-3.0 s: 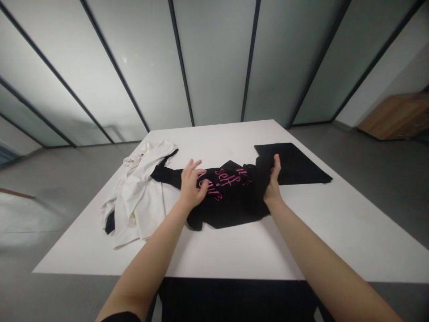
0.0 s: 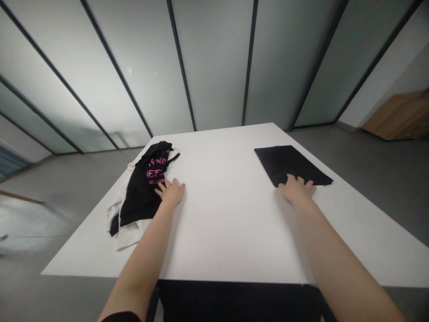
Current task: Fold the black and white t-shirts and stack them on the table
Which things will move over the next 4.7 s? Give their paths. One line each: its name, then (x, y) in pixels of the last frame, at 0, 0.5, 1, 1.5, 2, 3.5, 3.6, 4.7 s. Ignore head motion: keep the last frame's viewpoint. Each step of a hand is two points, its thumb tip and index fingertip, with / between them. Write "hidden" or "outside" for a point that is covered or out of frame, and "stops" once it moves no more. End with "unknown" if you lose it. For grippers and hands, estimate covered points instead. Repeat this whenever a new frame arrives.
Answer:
black Nike t-shirt: (290, 165) (225, 180) (225, 190) (223, 196) (233, 219) hidden (120, 147) (145, 176)
left hand: (182, 185)/(175, 182) (221, 195)/(220, 194) (216, 196)/(220, 193) (195, 173)/(199, 175) (229, 202)/(228, 197) unknown
right hand: (280, 182)/(285, 174) (231, 206)/(225, 192) (235, 196)/(234, 202) (240, 187)/(238, 187) (237, 184)/(236, 176) (226, 201)/(221, 195) (226, 201)/(221, 196) (227, 179)/(225, 168)

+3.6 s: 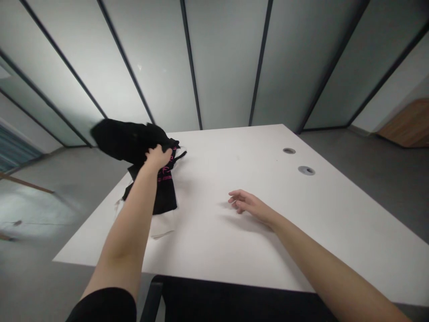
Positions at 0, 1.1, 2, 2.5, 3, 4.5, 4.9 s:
black Nike t-shirt: (131, 142) (153, 172) stops
left hand: (168, 147)/(158, 144) (217, 176)/(212, 167) (218, 184)/(212, 174) (218, 184)/(212, 174) (218, 184)/(212, 175) (218, 185)/(213, 175) (216, 184)/(215, 179)
right hand: (234, 202)/(229, 196) (235, 179)/(233, 168) (234, 186)/(233, 177) (234, 185)/(235, 176) unknown

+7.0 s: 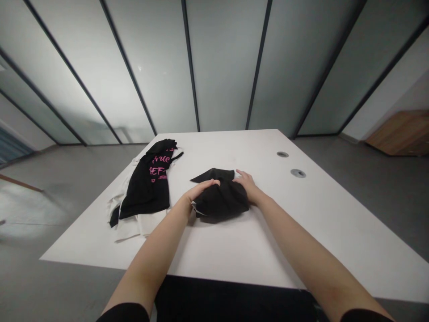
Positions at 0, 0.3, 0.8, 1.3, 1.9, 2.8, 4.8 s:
black Nike t-shirt: (220, 197) (220, 179) (223, 184) (215, 182) (221, 185) (227, 182) (222, 184)
right hand: (233, 189)/(230, 181) (245, 172)/(246, 173) (235, 180)/(237, 169) (243, 183)/(245, 179) (264, 163)/(264, 166) (254, 165)/(250, 166) (253, 166)/(254, 162)

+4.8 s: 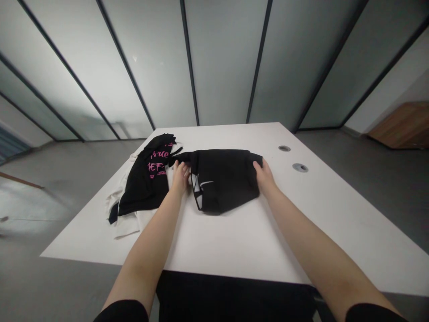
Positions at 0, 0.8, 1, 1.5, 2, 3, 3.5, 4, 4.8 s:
black Nike t-shirt: (223, 179) (221, 162) (222, 161) (223, 160) (223, 159) (223, 159) (223, 158) (224, 161) (230, 187)
left hand: (186, 161)/(183, 158) (200, 168)/(190, 168) (191, 163)/(182, 167) (214, 184)/(206, 170) (198, 166)/(196, 165) (191, 169)/(189, 160) (183, 167)/(182, 163) unknown
right hand: (255, 160)/(255, 156) (236, 174)/(233, 174) (248, 167)/(245, 165) (233, 181)/(234, 172) (249, 167)/(251, 162) (248, 182)/(245, 174) (266, 163)/(267, 161) (277, 163)/(275, 167) (255, 169)/(254, 168)

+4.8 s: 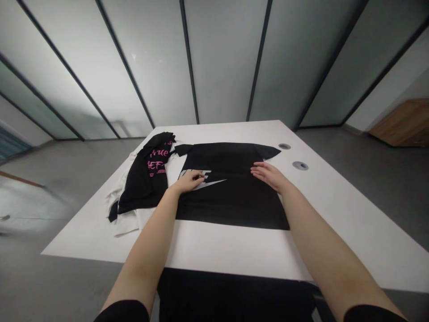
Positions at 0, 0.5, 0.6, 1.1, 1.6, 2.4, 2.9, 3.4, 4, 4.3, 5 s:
black Nike t-shirt: (229, 185) (229, 194) (232, 213) (232, 218) (231, 221) (233, 229) stops
left hand: (205, 180)/(202, 175) (207, 190)/(201, 181) (210, 193)/(203, 186) (217, 171)/(211, 164) (200, 174)/(192, 168) (209, 176)/(206, 176) (198, 178)/(202, 177) (205, 181)/(203, 178) (198, 179)/(202, 179) (202, 173)/(200, 170) (196, 173)/(201, 167)
right hand: (255, 167)/(254, 165) (240, 188)/(243, 179) (238, 186)/(245, 182) (226, 174)/(228, 166) (252, 170)/(256, 164) (255, 172)/(254, 169) (265, 171)/(263, 172) (261, 175)/(260, 174) (252, 172)/(257, 182) (251, 172)/(251, 168) (253, 177)/(252, 177)

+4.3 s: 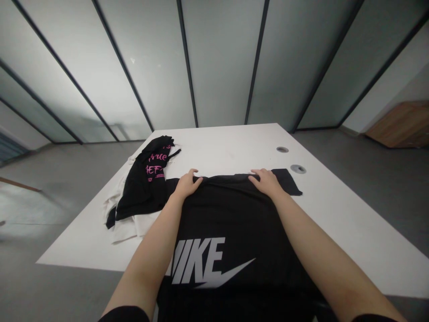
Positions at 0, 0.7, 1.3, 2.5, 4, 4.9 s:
black Nike t-shirt: (233, 237) (233, 237) (232, 236) (233, 232) (235, 226) (233, 221)
left hand: (201, 178)/(199, 175) (195, 178)/(200, 172) (196, 176)/(199, 174) (197, 174)/(196, 165) (193, 177)/(191, 171) (208, 170)/(200, 164)
right hand: (250, 176)/(250, 173) (251, 182)/(250, 181) (252, 181)/(249, 180) (250, 175)/(253, 159) (253, 181)/(258, 173) (230, 181)/(235, 172)

